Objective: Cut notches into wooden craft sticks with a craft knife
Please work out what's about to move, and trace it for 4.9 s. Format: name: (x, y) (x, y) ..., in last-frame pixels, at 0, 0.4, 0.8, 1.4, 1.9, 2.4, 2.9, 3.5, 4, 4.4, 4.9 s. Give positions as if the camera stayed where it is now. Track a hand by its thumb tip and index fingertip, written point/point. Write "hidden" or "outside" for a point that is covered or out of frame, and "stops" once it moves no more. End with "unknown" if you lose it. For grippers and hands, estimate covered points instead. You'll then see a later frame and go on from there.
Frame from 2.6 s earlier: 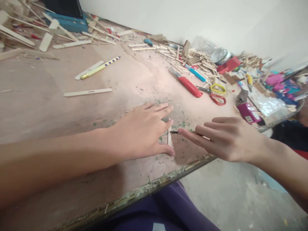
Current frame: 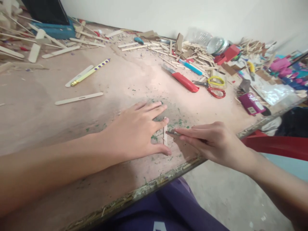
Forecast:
craft knife with olive handle: (174, 133) (171, 132) (174, 134) (173, 132) (177, 134) (184, 134) (180, 131) (177, 128) (175, 130) stops
left hand: (171, 153)/(166, 119) (170, 152)/(166, 119) (171, 153)/(166, 119) (171, 153)/(165, 120) (166, 148)/(171, 121) (157, 131)/(163, 136) unknown
right hand: (183, 137)/(174, 131) (182, 139)/(172, 130) (184, 139)/(175, 131) (184, 138)/(175, 131) (188, 137)/(176, 132) (197, 137)/(185, 133) (194, 133)/(180, 129) (190, 130)/(178, 129) (186, 130)/(178, 132) stops

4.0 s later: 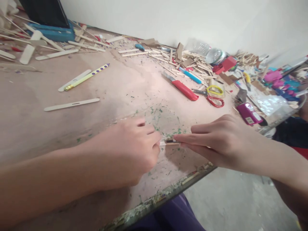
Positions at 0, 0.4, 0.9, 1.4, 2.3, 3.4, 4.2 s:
craft knife with olive handle: (174, 141) (174, 141) (173, 141) (170, 140) (170, 140) (173, 141) (177, 153)
short wooden craft stick: (168, 144) (168, 144) (168, 144) (168, 143) (167, 143) (168, 143) (162, 154)
left hand: (148, 151)/(147, 153) (148, 152)/(146, 154) (150, 150)/(148, 153) (149, 154)/(145, 158) (148, 152)/(144, 158) (147, 153)/(144, 158) (147, 142)/(153, 146)
right hand: (186, 143)/(177, 143) (185, 144)/(176, 143) (186, 142)/(177, 143) (191, 138)/(186, 144) (190, 138)/(179, 143) (184, 144)/(177, 146) (190, 156)/(171, 149)

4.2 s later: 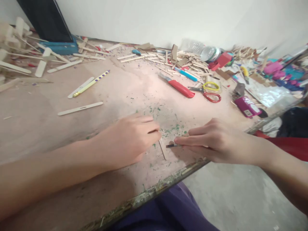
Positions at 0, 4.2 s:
craft knife with olive handle: (175, 145) (149, 84)
short wooden craft stick: (162, 148) (142, 91)
left hand: (148, 138)/(154, 141) (135, 87)/(140, 96)
right hand: (186, 147)/(170, 143) (151, 79)/(159, 91)

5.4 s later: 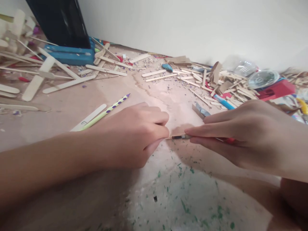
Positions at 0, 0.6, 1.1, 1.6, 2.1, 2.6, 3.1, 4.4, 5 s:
craft knife with olive handle: (183, 137) (183, 137) (179, 138) (181, 138) (183, 138) (180, 137) (180, 137) (187, 121) (218, 124)
left hand: (163, 133)/(159, 143) (161, 132)/(156, 145) (154, 139)/(150, 149) (149, 141)/(158, 148) (148, 140)/(157, 148) (151, 139)/(157, 147) (152, 139)/(156, 148) (156, 135)/(143, 145) (156, 134)/(151, 143)
right hand: (193, 139)/(178, 143) (190, 141)/(174, 142) (200, 139)/(208, 158) (194, 137)/(184, 143) (196, 139)/(184, 136) (192, 140)/(181, 134) (188, 140)/(181, 133) (196, 124)/(184, 119) (210, 115)/(201, 101)

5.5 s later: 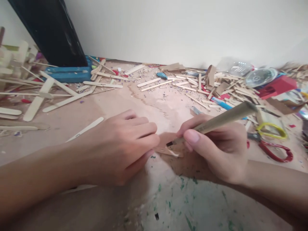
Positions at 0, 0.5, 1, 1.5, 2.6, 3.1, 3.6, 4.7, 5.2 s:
craft knife with olive handle: (212, 124) (211, 136) (210, 150) (209, 146) (214, 156) (214, 157) (215, 160) (223, 149) (222, 138)
left hand: (152, 145)/(147, 153) (146, 141)/(144, 154) (147, 142)/(145, 153) (147, 143)/(148, 153) (150, 152)/(136, 164) (151, 151)/(134, 166) (152, 154)/(136, 165) (162, 159)/(149, 171) (169, 160)/(162, 130)

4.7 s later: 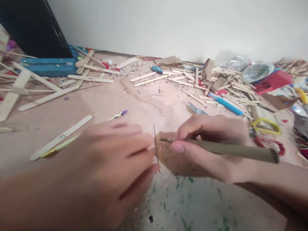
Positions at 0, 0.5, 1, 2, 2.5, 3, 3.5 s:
craft knife with olive handle: (221, 148) (221, 136) (215, 137) (173, 147) (186, 169) (178, 167) (176, 167)
short wooden craft stick: (158, 147) (159, 146) (159, 147) (162, 164) (165, 170) (164, 171) (166, 169)
left hand: (157, 159)/(143, 172) (164, 159)/(158, 127) (165, 159)/(159, 125) (173, 181)/(162, 138) (174, 186)/(168, 139) (169, 183)/(170, 138) (170, 184)/(173, 137)
right hand: (170, 139)/(178, 145) (179, 125)/(181, 148) (174, 126)/(176, 148) (187, 153)/(188, 162) (195, 175)/(183, 174) (187, 171)/(175, 170) (188, 173)/(173, 166)

